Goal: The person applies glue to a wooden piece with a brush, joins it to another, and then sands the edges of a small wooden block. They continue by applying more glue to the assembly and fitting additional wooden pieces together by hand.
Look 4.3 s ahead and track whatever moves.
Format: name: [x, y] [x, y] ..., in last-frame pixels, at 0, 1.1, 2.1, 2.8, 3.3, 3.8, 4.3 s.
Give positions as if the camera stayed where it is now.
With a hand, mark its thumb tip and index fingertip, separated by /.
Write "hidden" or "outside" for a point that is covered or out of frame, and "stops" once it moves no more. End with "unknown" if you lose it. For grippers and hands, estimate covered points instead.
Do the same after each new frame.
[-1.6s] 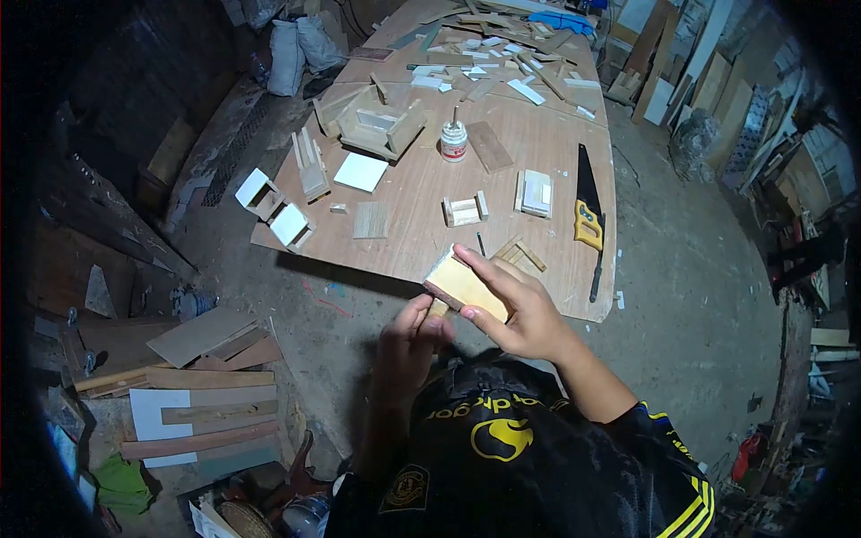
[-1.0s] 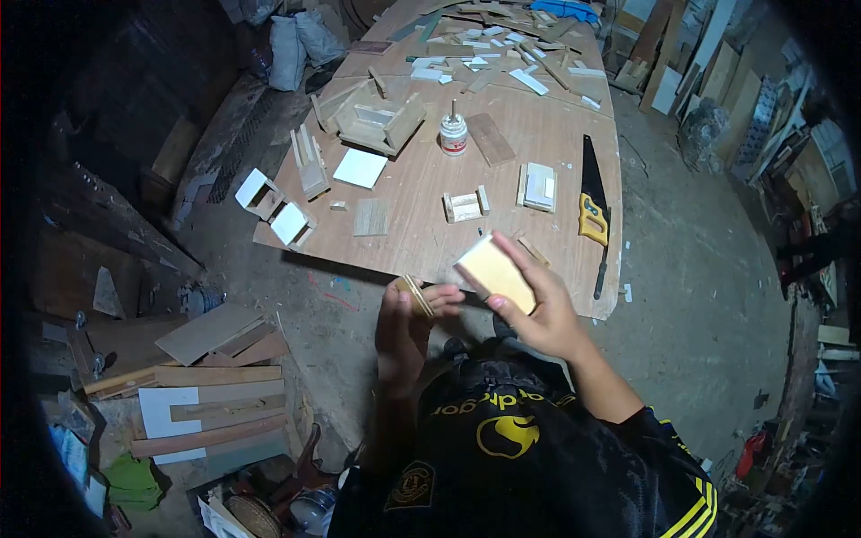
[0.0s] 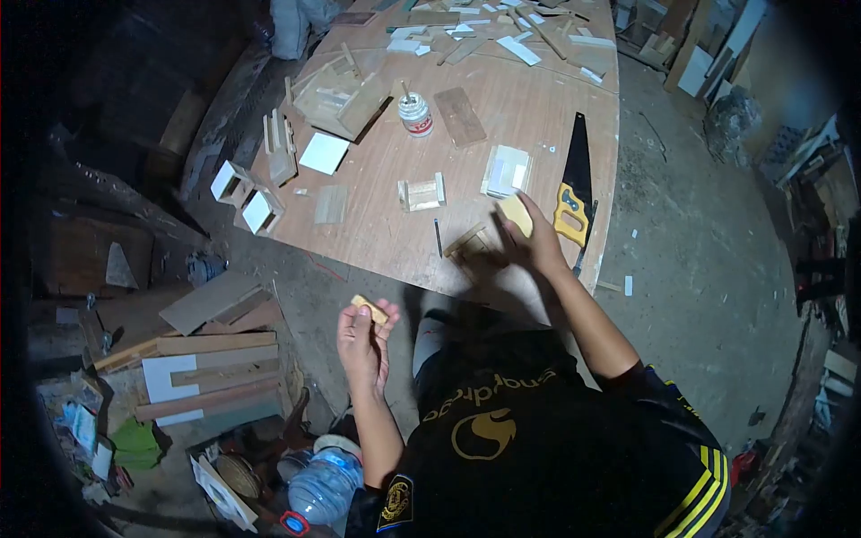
yellowish sanding block: [514, 215] [522, 232] [522, 232] [522, 232] hidden hidden hidden
small stack of short wooden strips: [370, 311] hidden [354, 231] [318, 251] [340, 241] [321, 278] [338, 290]
long flat glue spreader stick: [405, 91] [405, 91] [405, 91] [401, 68] [429, 184] [371, 227] [347, 255]
left hand: [363, 309]/[365, 302] [437, 267]/[434, 261] [346, 233]/[355, 225] [292, 261]/[310, 247] [316, 242]/[339, 234] [290, 282]/[324, 262] [304, 296]/[338, 272]
right hand: [508, 224]/[522, 193] [453, 261]/[440, 245] [397, 90]/[412, 67] [417, 44]/[418, 46] [495, 214]/[476, 199] [459, 250]/[431, 232] [441, 265]/[406, 253]

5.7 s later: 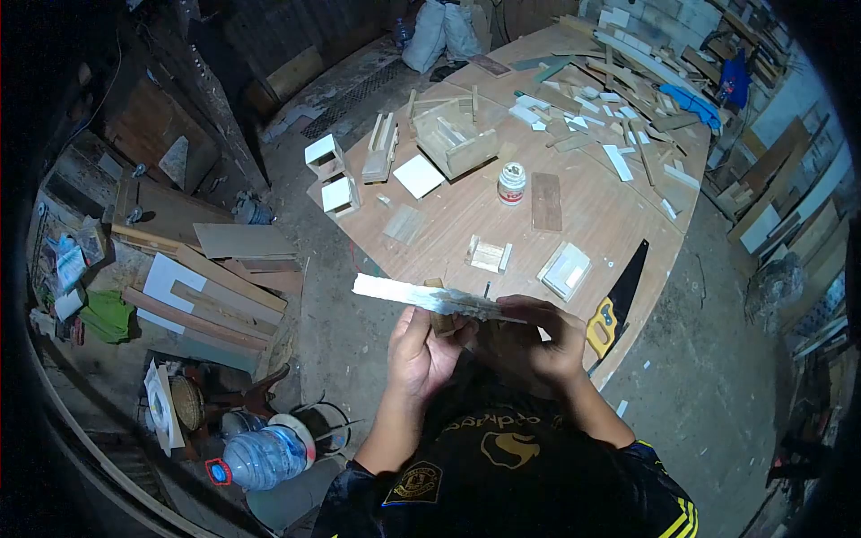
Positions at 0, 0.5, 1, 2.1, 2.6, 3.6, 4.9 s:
small stack of short wooden strips: [440, 308] [431, 302] [442, 305] [439, 311] [416, 308] [417, 306] [423, 310]
long flat glue spreader stick: [439, 300] [463, 323] [463, 288] [440, 293] [453, 306] [486, 311] [489, 316]
left hand: [414, 304]/[434, 286] [401, 299]/[428, 287] [417, 297]/[438, 285] [408, 296]/[430, 275] [389, 303]/[408, 277] [404, 305]/[400, 304] [394, 302]/[411, 288]
right hand: [511, 326]/[511, 312] [545, 331]/[531, 317] [527, 330]/[515, 310] [519, 327]/[505, 303] [526, 331]/[520, 315] [542, 338]/[540, 316] [548, 331]/[546, 313]

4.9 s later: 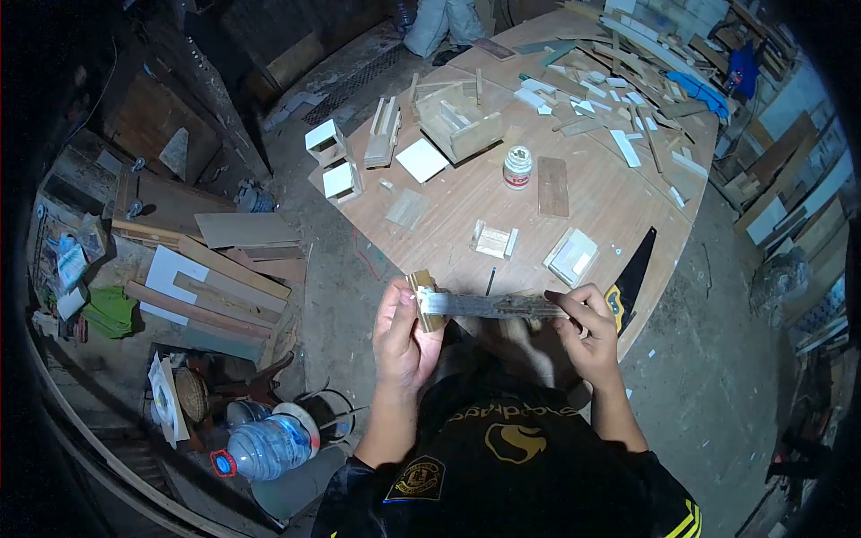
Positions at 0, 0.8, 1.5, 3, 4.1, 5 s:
long flat glue spreader stick: [495, 305] [507, 299] [496, 323] [496, 325] [503, 327] [504, 303]
left hand: [395, 292]/[414, 277] [406, 285]/[429, 277] [403, 292]/[431, 283] [414, 288]/[440, 285] [409, 293]/[437, 292] [408, 293]/[436, 300]
right hand: [557, 322]/[555, 303] [570, 318]/[567, 292] [561, 331]/[556, 309] [566, 324]/[559, 303] [559, 334]/[561, 335] [563, 321]/[561, 321]

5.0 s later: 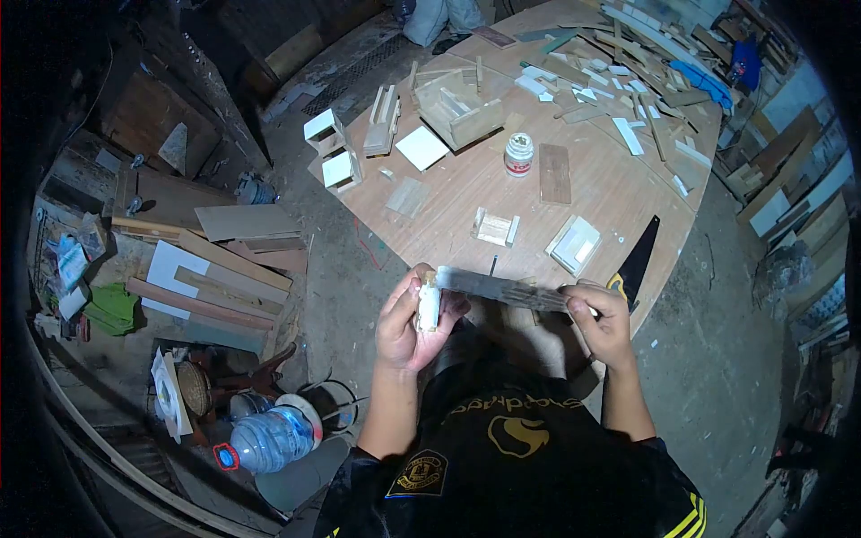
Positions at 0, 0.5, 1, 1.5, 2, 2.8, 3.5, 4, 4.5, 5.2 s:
small stack of short wooden strips: [429, 303] [432, 299] [432, 299] [428, 299] [431, 300] [431, 306] [431, 304] [431, 306] [443, 287] [443, 283]
long flat glue spreader stick: [504, 291] [493, 323] [496, 287] [495, 296] [496, 295] [508, 285] [505, 283] [499, 304] [512, 289] [517, 276]
left hand: [405, 280]/[435, 287] [408, 281]/[434, 285] [411, 279]/[432, 281] [406, 281]/[425, 279] [411, 286]/[430, 283] [408, 285]/[439, 286] [411, 284]/[434, 288] [414, 286]/[435, 288] [417, 278]/[430, 274] [423, 274]/[426, 272]
right hand: [565, 309]/[564, 308] [562, 314]/[563, 314] [569, 302]/[566, 297] [567, 314]/[566, 303] [562, 316]/[565, 297] [563, 318]/[562, 297] [563, 313]/[561, 291] [567, 316]/[560, 291] [573, 313]/[567, 283] [581, 308]/[580, 280]

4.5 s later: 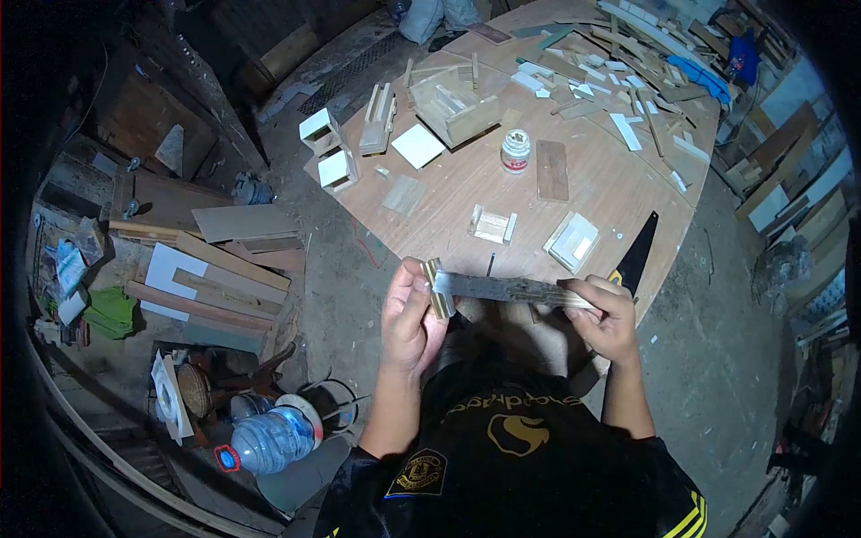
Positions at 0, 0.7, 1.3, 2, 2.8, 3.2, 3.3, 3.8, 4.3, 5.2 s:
long flat glue spreader stick: [509, 289] [513, 276] [510, 283] [508, 282] [511, 279] [505, 284] [505, 273] [494, 269] [477, 258] [456, 276]
left hand: [412, 279]/[425, 275] [418, 275]/[421, 273] [412, 282]/[436, 274] [416, 274]/[443, 274] [422, 272]/[446, 275] [416, 273]/[442, 271] [415, 275]/[442, 272] [425, 274]/[454, 273] [429, 276]/[455, 273] [422, 279]/[443, 261]
right hand: [570, 312]/[564, 283] [578, 308]/[577, 279] [566, 309]/[562, 282] [568, 305]/[565, 278] [567, 303]/[564, 278] [561, 305]/[557, 279] [562, 301]/[558, 273] [551, 306]/[546, 276] [544, 308]/[535, 280] [518, 321]/[521, 303]

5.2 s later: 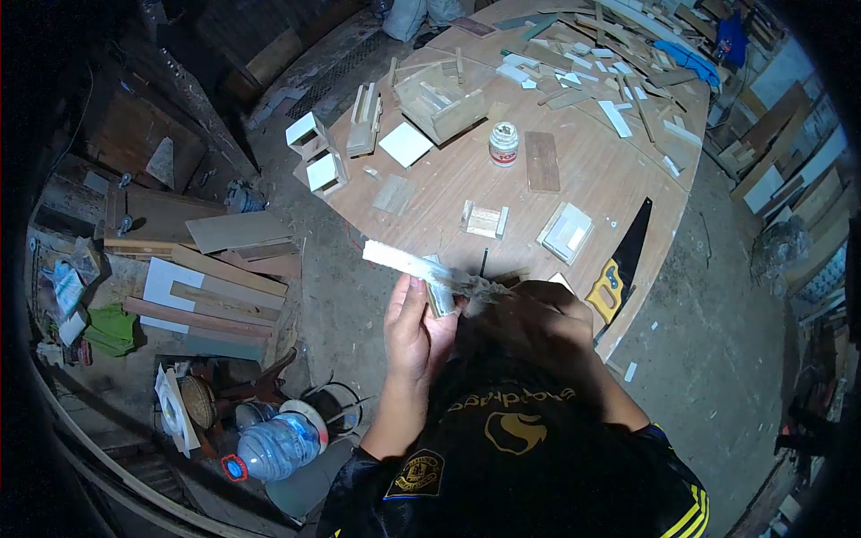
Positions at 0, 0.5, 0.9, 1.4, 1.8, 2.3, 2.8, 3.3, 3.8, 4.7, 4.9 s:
small stack of short wooden strips: [439, 286] [419, 274] [420, 282] [418, 285] [416, 288] [419, 291] [419, 291] [422, 296] stops
long flat glue spreader stick: [444, 276] [455, 304] [482, 295] [488, 309] [483, 318] [492, 287] [491, 326] [486, 319] [493, 292] [502, 271] [500, 290]
left hand: [409, 281]/[430, 262] [392, 268]/[416, 259] [384, 279]/[414, 260] [398, 273]/[418, 266] [394, 279]/[416, 268] [397, 274]/[418, 271] [400, 275]/[416, 275] [398, 276]/[432, 286] [399, 277]/[424, 282] [412, 276]/[434, 280] [410, 277]/[433, 278]
right hand: [509, 319]/[512, 300] [539, 330]/[528, 318] [550, 319]/[541, 298] [558, 318]/[551, 298] [557, 322]/[547, 304] [565, 313]/[558, 298] [564, 316]/[548, 307] [557, 304]/[541, 304] [564, 296]/[550, 297] [572, 282]/[558, 282] [567, 286]/[552, 285]

